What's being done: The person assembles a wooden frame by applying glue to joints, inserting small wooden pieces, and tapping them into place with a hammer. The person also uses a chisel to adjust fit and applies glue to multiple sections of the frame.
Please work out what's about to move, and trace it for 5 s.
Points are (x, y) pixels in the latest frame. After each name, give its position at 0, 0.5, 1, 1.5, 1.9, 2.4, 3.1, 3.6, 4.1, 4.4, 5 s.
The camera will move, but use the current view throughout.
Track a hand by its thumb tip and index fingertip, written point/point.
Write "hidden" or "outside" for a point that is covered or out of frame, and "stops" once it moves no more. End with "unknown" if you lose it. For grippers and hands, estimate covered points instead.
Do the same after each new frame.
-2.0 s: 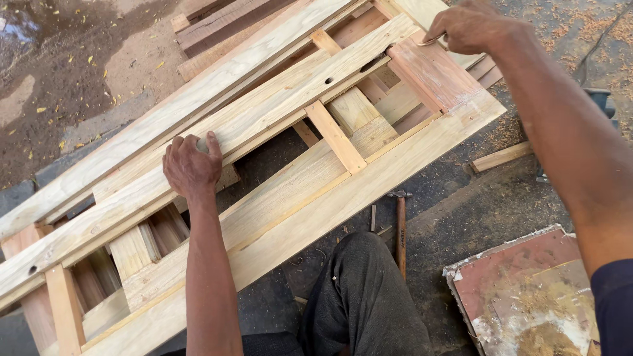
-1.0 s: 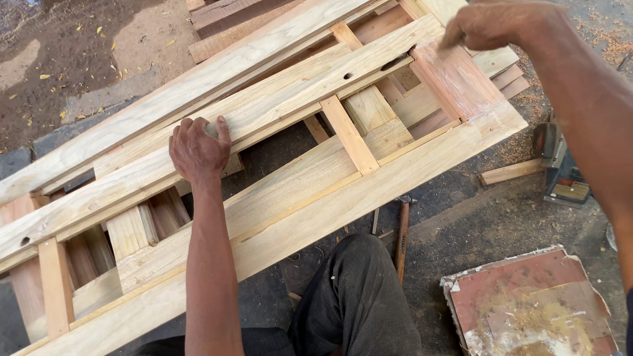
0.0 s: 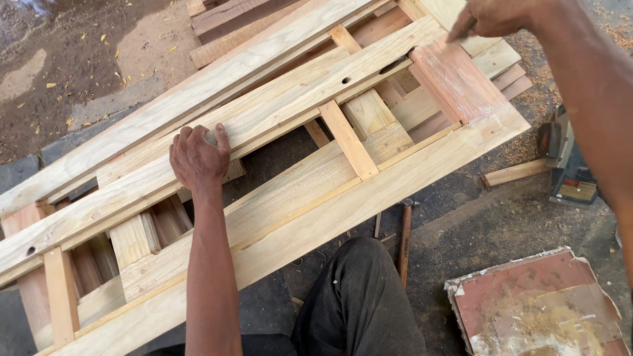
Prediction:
flat metal putty scraper: (455, 38) (438, 59) (434, 62) (490, 119) (467, 166) (504, 162) (509, 130) (459, 151) (434, 150) (459, 157) (422, 125)
pale wooden frame with crossbars: (247, 188) (245, 184) (241, 185) (243, 187) (241, 188) (240, 180) (236, 180) (234, 183) (235, 181) (236, 180) (233, 186)
right hand: (485, 23)/(453, 28) (471, 37)/(431, 49) (464, 44)/(429, 52) (469, 138)/(489, 116) (449, 183)/(459, 165) (513, 176)/(519, 164) (508, 141)/(499, 131) (471, 152)/(458, 152) (437, 152)/(428, 141) (468, 153)/(468, 135) (425, 132)/(432, 110)

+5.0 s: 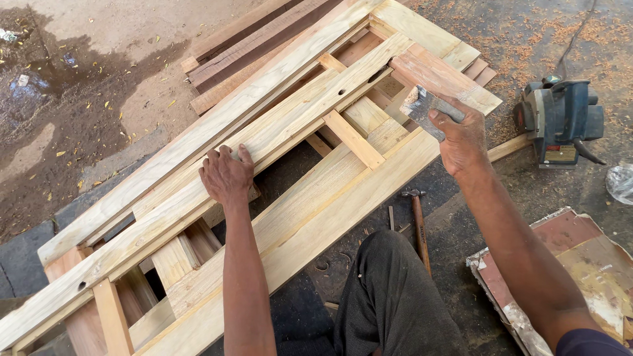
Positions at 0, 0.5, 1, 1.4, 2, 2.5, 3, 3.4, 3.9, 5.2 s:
flat metal putty scraper: (426, 112) (499, 132) (492, 103) (475, 97) (462, 101) (463, 90) (489, 93) (485, 87) (477, 90) (465, 241)
left hand: (241, 149)/(231, 156) (243, 148)/(231, 156) (239, 150)/(227, 158) (239, 149)/(228, 158) (240, 148)/(230, 158) (239, 149)/(229, 157) (239, 147)/(229, 157) (239, 147)/(229, 157) (240, 146)/(231, 158) (217, 184)/(204, 179)
right hand: (431, 116)/(432, 98) (497, 135)/(506, 115) (496, 118)/(493, 97) (487, 112)/(464, 100) (493, 95)/(458, 100) (499, 85)/(464, 91) (517, 82)/(479, 94) (516, 82)/(479, 92) (516, 85)/(476, 93) (469, 246)/(465, 226)

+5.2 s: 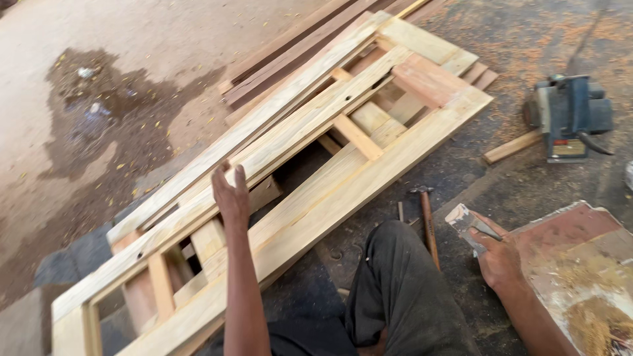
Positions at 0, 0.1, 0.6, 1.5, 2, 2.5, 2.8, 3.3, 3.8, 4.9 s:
flat metal putty scraper: (469, 227) (452, 236) (356, 318) (345, 326) (337, 317) (425, 297) (564, 334) outside outside hidden
left hand: (241, 171)/(231, 168) (248, 216)/(246, 210) (326, 324)/(324, 321) (329, 328)/(321, 317) (326, 335)/(319, 326) (334, 341)/(327, 331) (322, 325)/(315, 316) (328, 329)/(324, 317) (334, 328)/(326, 317) (314, 321)/(309, 309)
right hand: (472, 231)/(468, 214) (462, 230)/(457, 213) (391, 257)/(380, 243) (391, 258)/(380, 242) (387, 263)/(374, 249) (411, 278)/(397, 260) (501, 309)/(497, 288) outside outside (402, 244)/(390, 220)

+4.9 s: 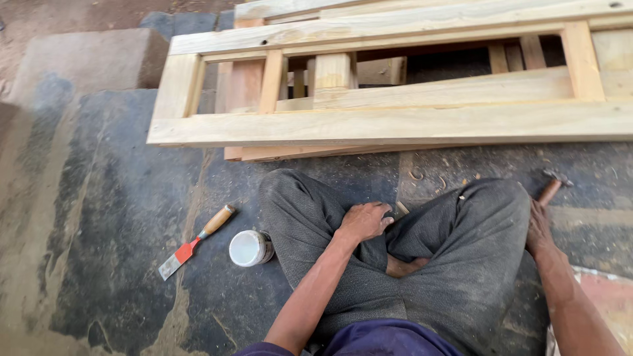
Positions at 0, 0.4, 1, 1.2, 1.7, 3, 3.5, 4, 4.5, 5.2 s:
thick wooden peg: hidden hidden (553, 222) (547, 206) (452, 205) (490, 194) (472, 203) (458, 205) (430, 211) (263, 46)
thin wooden stick: hidden hidden hidden hidden hidden (393, 200) (399, 207) (401, 210) (400, 216) (388, 212)
left hand: (392, 219)/(389, 208) (400, 221)/(396, 210) (395, 221)/(393, 209) (407, 216)/(408, 203) (446, 210)/(444, 193) (390, 196)/(394, 190) (397, 202)/(402, 195) (400, 206)/(406, 197) (415, 214)/(417, 201) (268, 49)/(262, 45)
right hand: (502, 215)/(509, 187) (483, 198)/(492, 186) (570, 214)/(574, 212) (573, 213)/(574, 207) (472, 205)/(471, 194) (483, 203)/(477, 199) (479, 210)/(459, 206) (469, 209)/(448, 209) (442, 213)/(427, 217) (558, 209)/(560, 208)

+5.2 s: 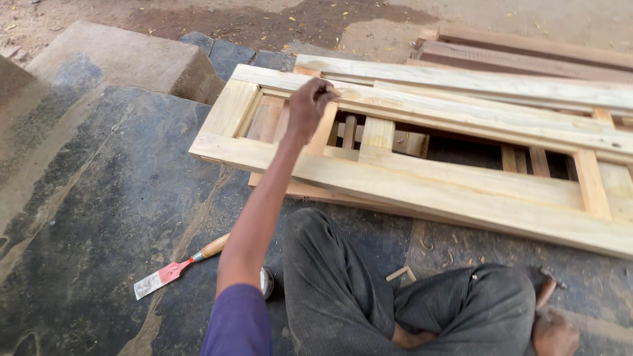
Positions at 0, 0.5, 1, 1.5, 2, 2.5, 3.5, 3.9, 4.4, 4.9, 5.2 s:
wooden-handled hammer: (545, 293) (549, 289) (554, 285) (500, 273) (493, 274) (492, 274) (489, 272) (501, 279) (504, 275) (443, 229) (361, 113)
thick wooden peg: (331, 92) (318, 84) (310, 85) (221, 230) (234, 275) (217, 275) (224, 249) (303, 84) (312, 86) (313, 88) (317, 88)
left hand: (335, 96)/(331, 91) (318, 83)/(317, 78) (315, 82)/(316, 77) (218, 232)/(213, 221) (240, 278)/(240, 271) (215, 276)/(210, 271) (212, 248)/(215, 240) (301, 84)/(299, 74) (312, 87)/(315, 80) (318, 93)/(321, 86) (319, 89)/(321, 81)

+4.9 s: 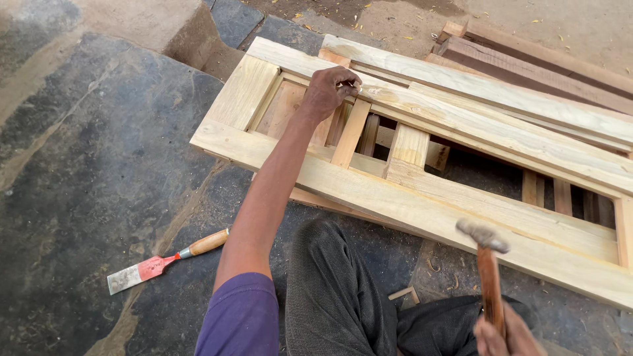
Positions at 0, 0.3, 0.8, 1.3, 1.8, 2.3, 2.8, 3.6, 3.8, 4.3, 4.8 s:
wooden-handled hammer: (491, 285) (418, 133) (400, 110) (420, 116) (391, 96) (404, 110) (427, 123) (417, 132) (420, 131) (432, 124) (396, 117)
pale wooden frame with crossbars: (475, 178) (475, 178) (475, 178) (463, 172) (461, 169) (470, 182) (466, 174) (483, 186) (482, 183) (480, 186) (473, 185)
left hand: (353, 91)/(358, 84) (355, 87)/(361, 78) (354, 87)/(359, 81) (331, 69)/(327, 51) (329, 71)/(324, 52) (329, 71)/(325, 52) (330, 75)/(325, 57) (337, 75)/(333, 84) (337, 76)/(327, 88) (334, 74)/(329, 89) (339, 71)/(332, 91)
right hand: (487, 305)/(492, 287) (435, 177)/(444, 148) (412, 143)/(418, 116) (420, 131)/(419, 115) (417, 130)/(418, 112) (417, 132)/(421, 107) (431, 153)/(443, 128) (429, 163)/(440, 146) (429, 163)/(438, 147) (433, 155)/(447, 136) (407, 147)/(416, 125)

